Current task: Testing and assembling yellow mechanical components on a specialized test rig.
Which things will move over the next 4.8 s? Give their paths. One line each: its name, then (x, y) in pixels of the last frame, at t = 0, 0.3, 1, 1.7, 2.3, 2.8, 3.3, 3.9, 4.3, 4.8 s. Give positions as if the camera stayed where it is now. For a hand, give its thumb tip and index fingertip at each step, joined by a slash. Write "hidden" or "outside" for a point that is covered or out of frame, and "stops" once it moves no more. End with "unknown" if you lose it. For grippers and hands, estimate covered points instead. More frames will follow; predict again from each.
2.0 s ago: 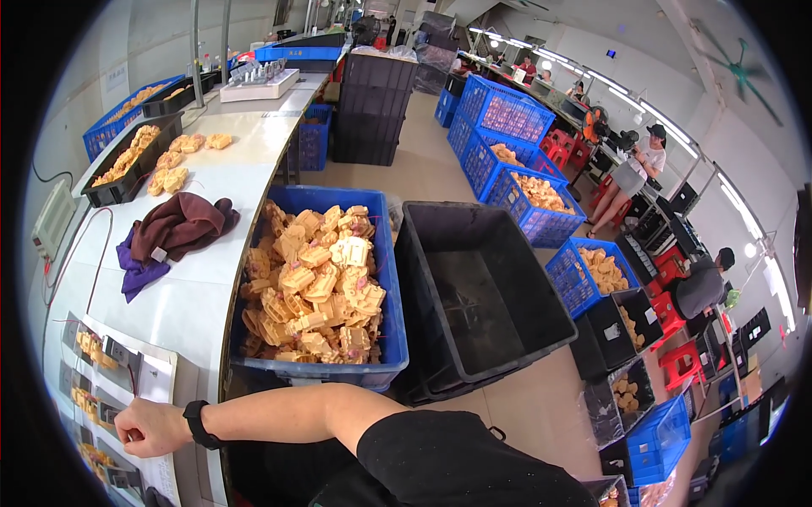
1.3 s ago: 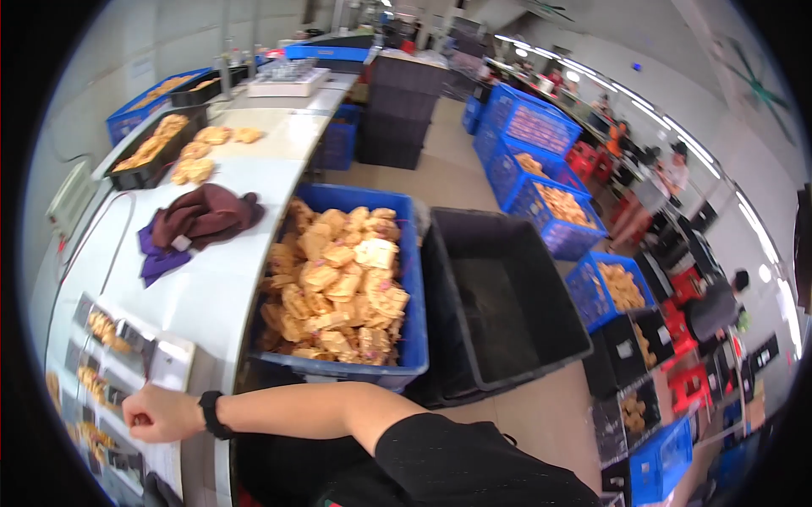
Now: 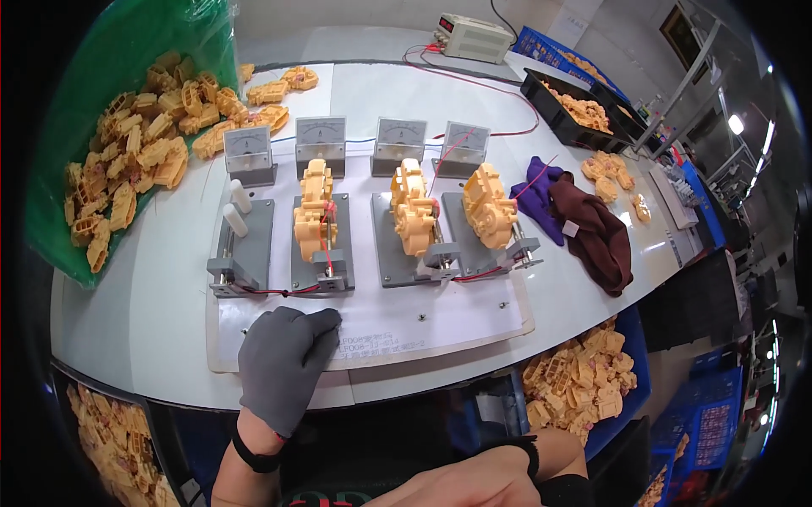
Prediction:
right hand: (616, 495)/outside (469, 342)/(473, 328) (435, 321)/(438, 308) (433, 321)/(439, 309) (434, 319)/(439, 308) (427, 323)/(435, 312) (420, 325)/(425, 313) (421, 325)/(424, 312) (417, 323)/(419, 311) (427, 324)/(432, 312)

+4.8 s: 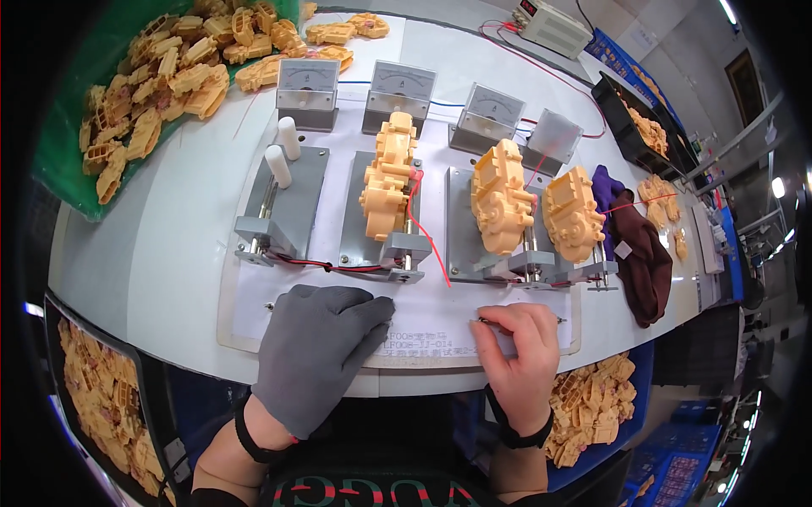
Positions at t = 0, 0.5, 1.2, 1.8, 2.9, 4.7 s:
left hand: (373, 335)/(384, 311) (385, 328)/(385, 308) (382, 322)/(385, 308) (386, 317)/(387, 306) (378, 320)/(382, 301) (393, 345)/(401, 331)
right hand: (477, 326)/(488, 316) (479, 325)/(489, 314) (485, 323)/(493, 312) (482, 320)/(493, 311) (415, 285)/(441, 228) (491, 312)/(496, 306)

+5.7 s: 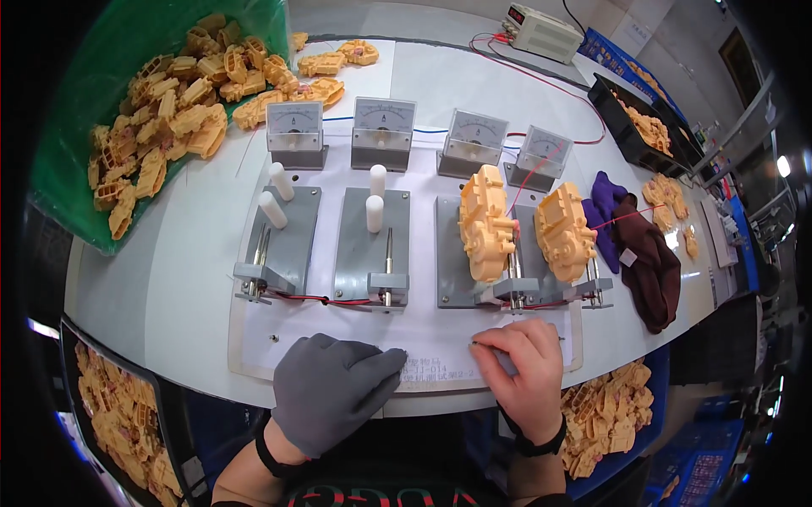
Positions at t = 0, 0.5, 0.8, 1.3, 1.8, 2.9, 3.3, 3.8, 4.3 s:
left hand: (391, 376)/(395, 359) (390, 373)/(394, 357) (391, 370)/(393, 358) (390, 371)/(392, 357) (391, 370)/(394, 354) (389, 352)/(392, 332) (387, 349)/(388, 330) (382, 353)/(388, 324) (299, 324)/(325, 285)
right hand: (477, 347)/(486, 339) (477, 349)/(484, 343) (478, 348)/(485, 345) (478, 348)/(485, 344) (476, 349)/(484, 344) (501, 340)/(506, 331) (497, 335)/(500, 326) (370, 476)/(381, 415) (300, 480)/(294, 426)

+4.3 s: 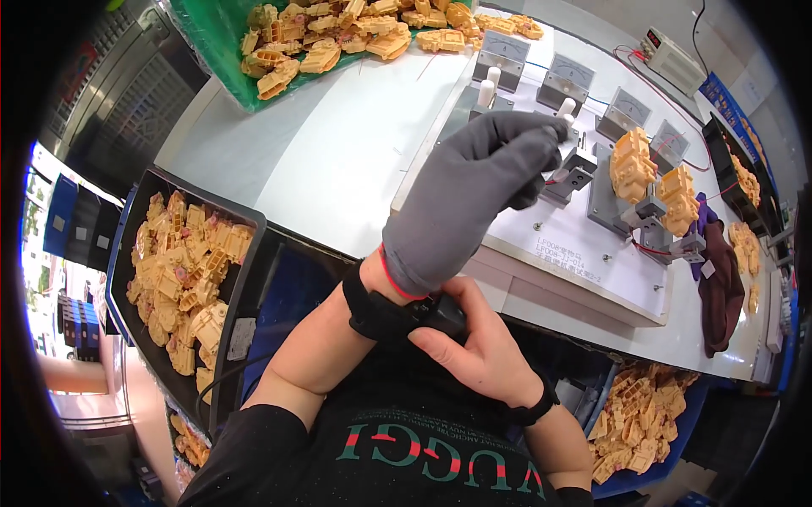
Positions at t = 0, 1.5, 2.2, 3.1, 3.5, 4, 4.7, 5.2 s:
yellow plastic gearbox: (632, 165) (632, 165) (632, 165) (632, 165) (632, 165) (634, 170) (628, 175) (645, 140)
left hand: (543, 144)/(555, 136) (524, 255)/(544, 235) (536, 281)/(553, 261) (544, 274)/(555, 261) (600, 201)/(629, 172) (607, 163)/(642, 153) (607, 181)/(634, 178) (621, 105)/(629, 101)
right hand: (411, 340)/(427, 285) (630, 284)/(634, 271) (599, 270)/(604, 261) (612, 262)/(633, 254) (619, 235)/(643, 213) (612, 240)/(637, 208) (611, 236)/(640, 201) (622, 246)/(639, 223)

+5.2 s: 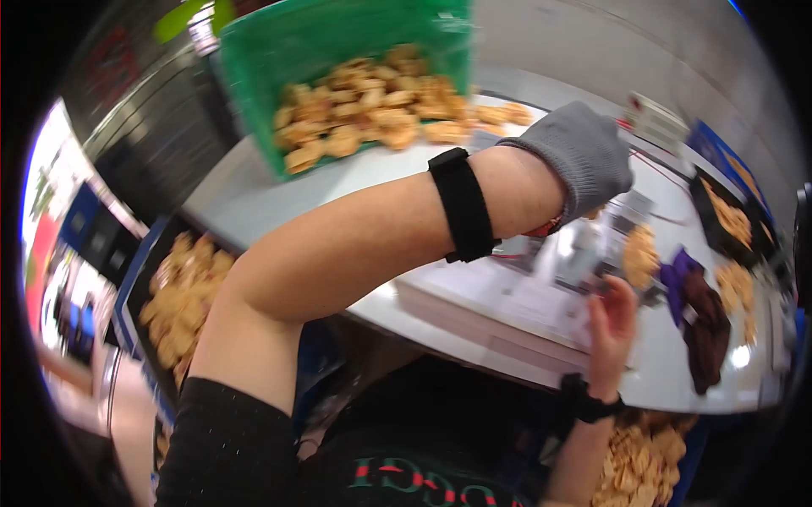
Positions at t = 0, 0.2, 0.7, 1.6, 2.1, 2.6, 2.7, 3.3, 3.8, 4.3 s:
yellow plastic gearbox: (593, 209) (339, 178) hidden hidden hidden hidden hidden hidden hidden hidden
left hand: (572, 184)/(581, 179) (324, 184)/(336, 170) (278, 226)/(272, 223) (533, 346)/(544, 336) (521, 339)/(537, 330) stops
right hand: (588, 302)/(603, 280) (601, 304)/(618, 275) (617, 331)/(619, 326) (626, 346)/(626, 338) (618, 341)/(616, 333) stops

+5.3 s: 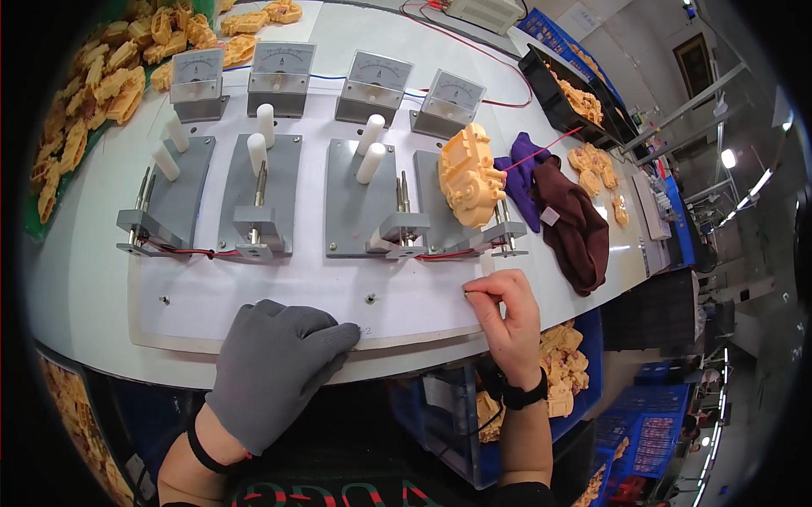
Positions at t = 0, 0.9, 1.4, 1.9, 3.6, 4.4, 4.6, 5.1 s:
left hand: (338, 352)/(348, 335) (333, 354)/(344, 339) (335, 352)/(345, 338) (335, 353)/(344, 337) (335, 353)/(344, 337) (334, 352)/(345, 336) (333, 349)/(342, 336) (321, 345)/(334, 328)
right hand: (473, 296)/(472, 287) (474, 293)/(473, 287) (470, 296)/(474, 288) (466, 298)/(475, 293) (476, 290)/(478, 289) (473, 289)/(475, 287) (468, 287)/(472, 283) (455, 287)/(458, 281)

